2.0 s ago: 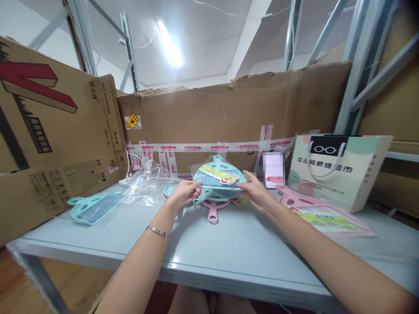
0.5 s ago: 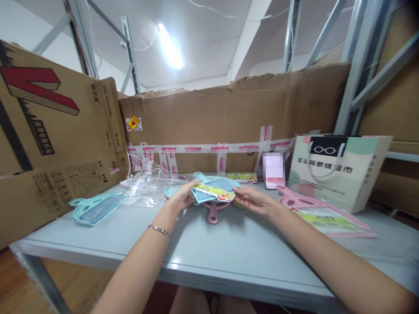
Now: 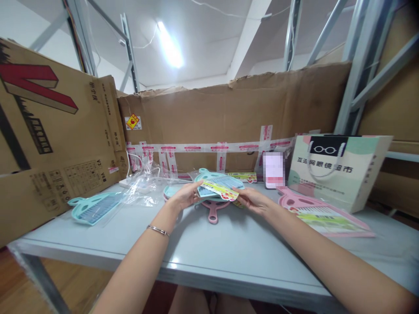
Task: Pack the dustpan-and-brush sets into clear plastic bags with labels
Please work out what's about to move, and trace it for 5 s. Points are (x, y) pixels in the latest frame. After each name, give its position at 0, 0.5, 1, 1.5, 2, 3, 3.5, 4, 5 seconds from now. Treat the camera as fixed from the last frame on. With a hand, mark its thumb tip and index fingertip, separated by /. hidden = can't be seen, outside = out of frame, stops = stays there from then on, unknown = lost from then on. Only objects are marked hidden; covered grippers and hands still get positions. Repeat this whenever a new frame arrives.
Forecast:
bagged teal dustpan-and-brush set: (218, 186) (215, 183) (220, 183) (217, 184) (221, 179) (221, 167) (211, 186) stops
left hand: (205, 181)/(207, 185) (203, 186)/(203, 185) (214, 190)/(213, 186) (210, 189)/(209, 182) (211, 190)/(213, 176) (198, 168)/(203, 174) (197, 170)/(195, 170) (189, 170)/(187, 172) (195, 172)/(192, 176)
right hand: (231, 190)/(234, 189) (228, 186)/(230, 186) (228, 187)/(232, 191) (229, 190)/(232, 187) (231, 184)/(234, 181) (243, 174)/(236, 179) (233, 180)/(227, 188) unknown

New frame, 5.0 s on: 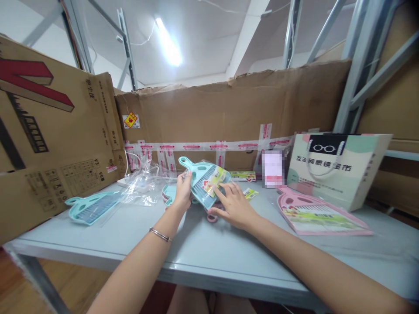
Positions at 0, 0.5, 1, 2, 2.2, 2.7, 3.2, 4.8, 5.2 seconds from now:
bagged teal dustpan-and-brush set: (208, 183) (207, 183) (211, 188) (220, 173) (218, 176) (218, 175) (226, 175) (301, 202) (311, 210)
left hand: (194, 171)/(191, 175) (190, 169)/(197, 173) (198, 173)/(198, 173) (207, 181)/(204, 181) (205, 177)/(202, 176) (205, 180)/(203, 173) (212, 207)/(212, 169) (200, 178)/(201, 175) (195, 178)/(199, 176)
right hand: (207, 210)/(211, 189) (241, 185)/(231, 171) (225, 189)/(227, 170) (233, 184)/(227, 180) (227, 193)/(226, 186) (230, 186)/(230, 185) (237, 178)/(234, 173) (324, 202)/(317, 196) (337, 213)/(322, 205)

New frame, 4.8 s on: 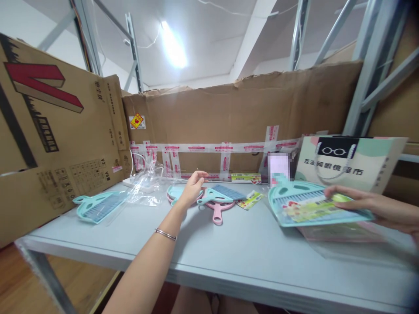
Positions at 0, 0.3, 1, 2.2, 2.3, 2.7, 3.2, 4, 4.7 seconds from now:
bagged teal dustpan-and-brush set: (313, 206) (322, 215) (330, 215) stops
teal hand brush: (220, 194) (220, 194) (223, 193) (250, 202) (250, 203) (242, 203) (256, 208) (241, 216) (217, 186)
teal dustpan: (179, 192) (179, 192) (184, 191) (249, 206) (250, 207) (243, 207) (252, 212) (241, 220) (222, 190)
left hand: (206, 179)/(207, 176) (201, 179)/(205, 177) (201, 194)/(197, 196) (216, 193)/(224, 198) (216, 192)/(224, 197) (224, 190)/(223, 179) (230, 192)/(235, 188) (228, 186)/(223, 199) (200, 172)/(202, 177)
right hand: (337, 206)/(329, 200) (349, 219)/(333, 209) (228, 205)/(218, 203) (244, 181)/(241, 179) (242, 182)/(240, 181) (242, 185)/(240, 173) (237, 183)/(231, 187) (229, 188)/(227, 197) (247, 195)/(250, 186)

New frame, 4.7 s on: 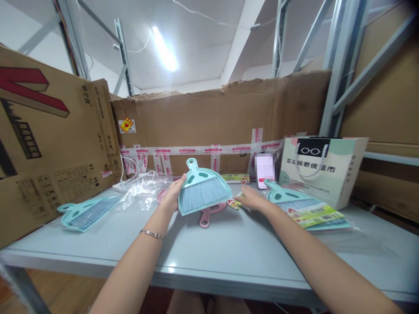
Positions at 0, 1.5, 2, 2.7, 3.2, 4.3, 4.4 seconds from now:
teal hand brush: (200, 188) hidden (212, 200) (212, 193) (208, 186) (229, 170) (230, 171)
teal dustpan: (204, 191) hidden (214, 204) (214, 197) (210, 189) (228, 174) (229, 175)
yellow-green label card: (236, 203) (214, 215) (219, 204) (214, 199) (212, 191) (231, 173) (232, 174)
pink dustpan: (164, 195) (164, 195) (164, 195) (164, 195) (164, 195) (170, 197) (174, 184)
right hand: (235, 195)/(238, 186) (210, 200)/(208, 199) (215, 202)/(210, 200) (216, 193)/(214, 185) (218, 192)/(219, 187) (235, 179)/(241, 174) (235, 179)/(241, 174)

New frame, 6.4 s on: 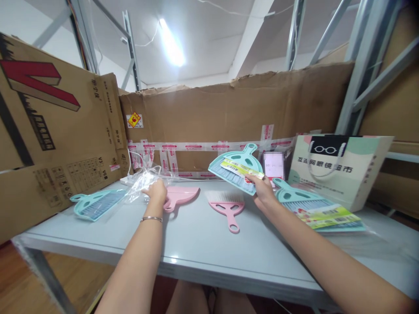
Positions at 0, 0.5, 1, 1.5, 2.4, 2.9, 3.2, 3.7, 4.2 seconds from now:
teal hand brush: (238, 167) (242, 167) (231, 172) (222, 213) (219, 189) (218, 184) (218, 183) (219, 183) (220, 187)
teal dustpan: (236, 170) (240, 170) (231, 175) (225, 216) (221, 192) (220, 187) (220, 186) (220, 187) (221, 191)
yellow-green label card: (241, 169) (245, 169) (236, 174) (226, 207) (226, 186) (227, 185) (225, 183) (222, 187) (221, 188)
clear plastic bag: (149, 181) (179, 190) (193, 190) (196, 180) (214, 171) (218, 169) (215, 171) (218, 176) (218, 180)
left hand: (165, 188)/(165, 183) (176, 186)/(181, 190) (189, 189)/(189, 192) (186, 180)/(188, 182) (207, 179)/(206, 173) (212, 184)/(210, 178) (208, 181)/(208, 183) (213, 187)/(213, 184) (207, 184)/(207, 186)
right hand: (245, 175)/(255, 173) (247, 173)/(258, 171) (240, 178)/(241, 174) (231, 203)/(229, 200) (231, 188)/(233, 181) unknown

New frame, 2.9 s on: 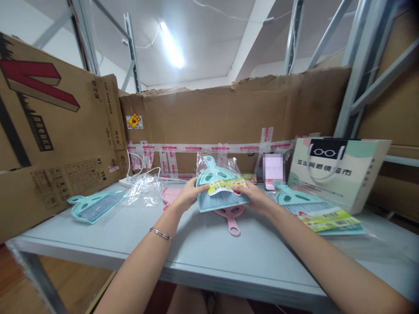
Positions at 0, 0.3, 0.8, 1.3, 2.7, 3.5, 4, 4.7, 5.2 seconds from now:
teal hand brush: (218, 186) (218, 185) (218, 185) (219, 189) (223, 173) (218, 169) (219, 170) (220, 172) (231, 171)
teal dustpan: (220, 189) (220, 188) (220, 189) (221, 193) (224, 176) (219, 171) (221, 174) (222, 175) (233, 174)
yellow-green label card: (227, 187) (225, 185) (221, 189) (221, 190) (225, 174) (220, 171) (220, 179) (222, 179) (231, 176)
clear plastic bag: (217, 171) (214, 173) (218, 178) (218, 181) (223, 175) (220, 171) (221, 173) (222, 175) (232, 174)
left hand: (212, 186)/(209, 180) (208, 183)/(207, 185) (213, 189)/(212, 186) (206, 186)/(207, 188) (200, 176)/(202, 170) (203, 174)/(200, 181) (205, 190)/(207, 187) (206, 188)/(207, 187) (205, 175)/(206, 185)

